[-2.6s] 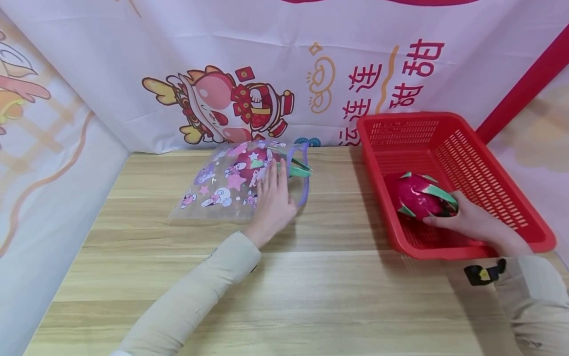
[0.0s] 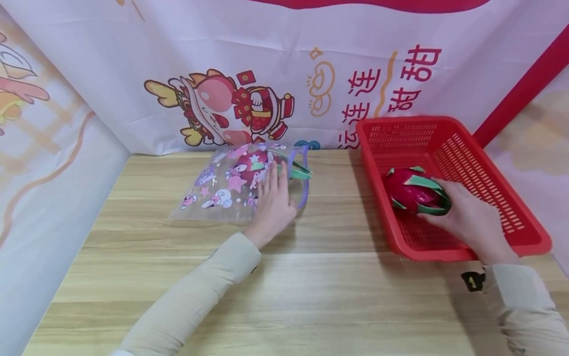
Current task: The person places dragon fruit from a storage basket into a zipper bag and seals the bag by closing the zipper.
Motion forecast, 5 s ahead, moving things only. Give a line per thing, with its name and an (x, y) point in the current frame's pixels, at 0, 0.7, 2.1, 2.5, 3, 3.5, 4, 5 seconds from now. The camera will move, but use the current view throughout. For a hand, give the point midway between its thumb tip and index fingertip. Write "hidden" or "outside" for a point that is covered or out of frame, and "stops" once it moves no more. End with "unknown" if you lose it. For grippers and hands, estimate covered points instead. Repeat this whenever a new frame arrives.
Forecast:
pink dragon fruit with green leaves: (416, 192) (424, 174) (343, 173) (325, 180) (307, 184) (303, 183) (302, 183) (292, 190)
right hand: (419, 199) (432, 186) (355, 186) (336, 192) (315, 193) (310, 191) (308, 191) (297, 193)

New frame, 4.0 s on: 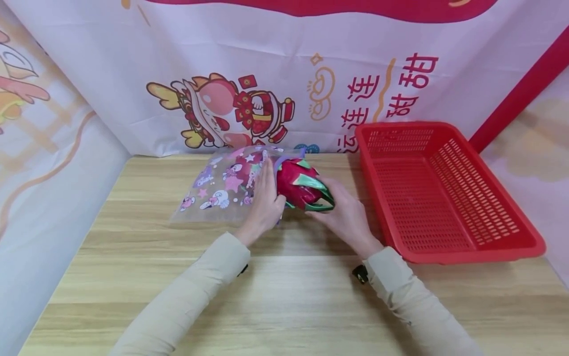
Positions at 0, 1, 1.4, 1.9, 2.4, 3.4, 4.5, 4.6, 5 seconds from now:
pink dragon fruit with green leaves: (301, 185) (291, 192) (293, 190) (290, 193) (283, 191) (267, 192) (249, 190) (246, 190) (242, 191)
right hand: (308, 193) (296, 196) (298, 193) (297, 191) (289, 189) (296, 183) (290, 180) (288, 181) (281, 186)

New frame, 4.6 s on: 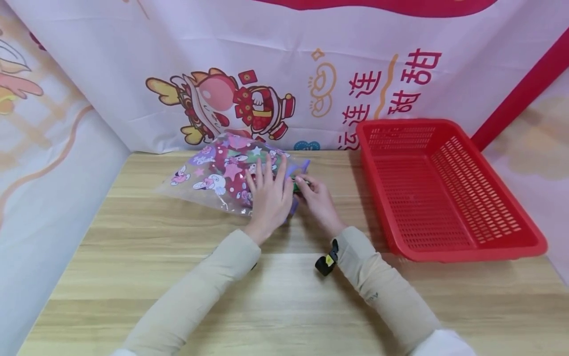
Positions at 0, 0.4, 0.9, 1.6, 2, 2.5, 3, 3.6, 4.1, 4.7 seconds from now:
pink dragon fruit with green leaves: (246, 187) (242, 188) (235, 188) (233, 189) (230, 188) (229, 189) (230, 189) stops
left hand: (283, 166) (281, 167) (276, 173) (278, 174) (277, 177) (280, 175) (283, 178) (280, 183) (277, 218) (261, 208)
right hand: (288, 178) (281, 183) (289, 181) (289, 184) (286, 186) (288, 182) (293, 184) (300, 195) (299, 190) (296, 175)

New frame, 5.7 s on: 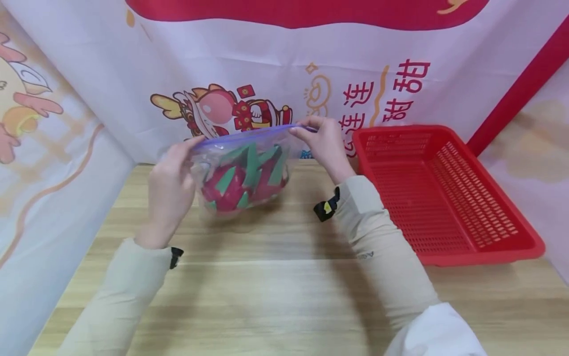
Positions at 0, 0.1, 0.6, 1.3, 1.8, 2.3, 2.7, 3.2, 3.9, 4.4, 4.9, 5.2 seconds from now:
clear printed zipper bag: (243, 170) (245, 175) (278, 176) (299, 177) (300, 176) (299, 178) (296, 180) (295, 181) stops
pink dragon fruit with green leaves: (225, 187) (229, 199) (263, 202) (278, 202) (278, 201) (278, 205) (276, 209) stops
pink dragon fruit with green leaves: (268, 178) (274, 187) (307, 194) (323, 199) (323, 199) (324, 199) (319, 202) stops
left hand: (192, 148) (187, 144) (214, 137) (236, 134) (234, 132) (234, 138) (237, 139) (245, 143) (236, 135) (261, 132) (255, 131) (245, 128)
right hand: (288, 129) (288, 125) (316, 124) (345, 131) (345, 111) (283, 110) (254, 125) (247, 148) (275, 143) (277, 146) (280, 142) (292, 137)

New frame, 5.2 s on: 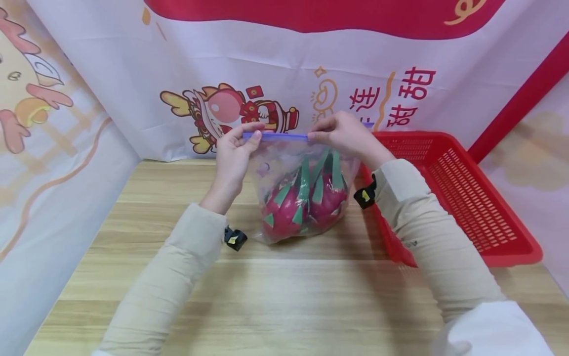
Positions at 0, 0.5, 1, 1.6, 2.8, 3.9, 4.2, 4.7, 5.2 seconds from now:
left hand: (258, 127) (254, 119) (290, 135) (291, 146) (286, 142) (281, 144) stops
right hand: (303, 138) (308, 136) (308, 136) (306, 151) (313, 141) (320, 147) (320, 143) (327, 140) (341, 138)

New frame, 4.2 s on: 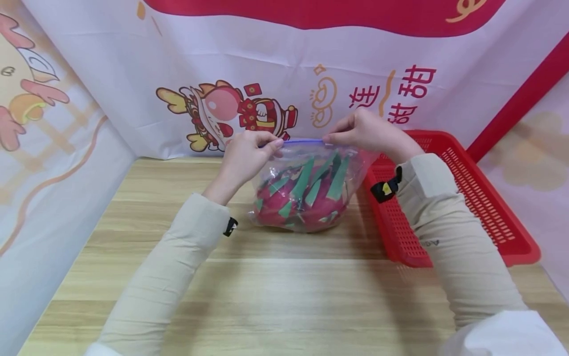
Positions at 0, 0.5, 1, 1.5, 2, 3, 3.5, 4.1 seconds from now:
left hand: (280, 144) (279, 146) (279, 146) (273, 146) (268, 145) (247, 155) (265, 167) (274, 183)
right hand: (319, 142) (326, 139) (341, 137) (360, 136) (353, 132) (350, 146) (347, 156) (327, 176)

